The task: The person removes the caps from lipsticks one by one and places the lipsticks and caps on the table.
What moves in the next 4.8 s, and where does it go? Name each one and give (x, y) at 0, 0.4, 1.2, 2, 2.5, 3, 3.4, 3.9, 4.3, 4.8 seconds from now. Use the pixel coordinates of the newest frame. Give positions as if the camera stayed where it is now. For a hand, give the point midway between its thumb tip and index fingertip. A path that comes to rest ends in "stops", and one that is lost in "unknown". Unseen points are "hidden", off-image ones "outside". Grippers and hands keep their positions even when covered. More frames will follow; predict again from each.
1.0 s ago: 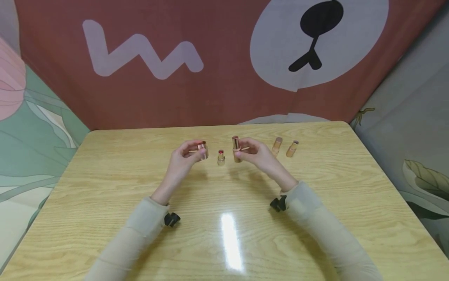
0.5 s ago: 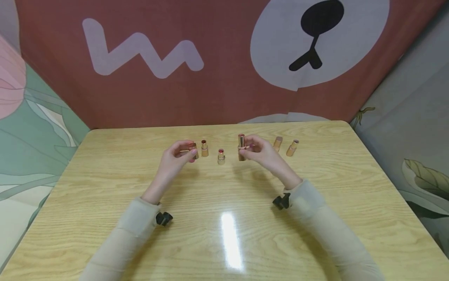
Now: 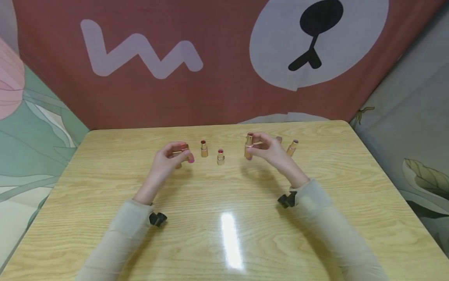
gold lipstick cap: (187, 152) (179, 152) (166, 152) (162, 155) (161, 156) (161, 156) (160, 157) (161, 160) stops
gold lipstick with red tip: (248, 145) (256, 141) (272, 136) (288, 132) (298, 130) (305, 132) (308, 135) (309, 140) (310, 142) (310, 144)
left hand: (189, 148) (182, 148) (167, 148) (163, 150) (163, 152) (162, 153) (162, 154) (163, 156) stops
right hand: (250, 143) (256, 139) (273, 133) (290, 128) (300, 126) (307, 129) (310, 131) (311, 135) (312, 136) (312, 140)

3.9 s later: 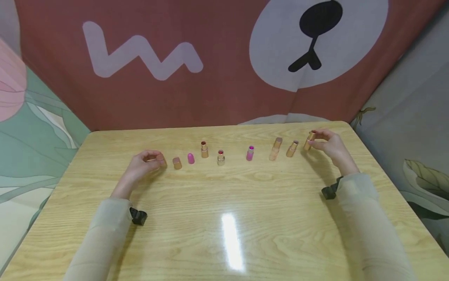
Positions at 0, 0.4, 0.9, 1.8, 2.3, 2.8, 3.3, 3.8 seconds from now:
right hand: (311, 136) (312, 137) (312, 141) (311, 144) (311, 145) (312, 144) (314, 146) (319, 147)

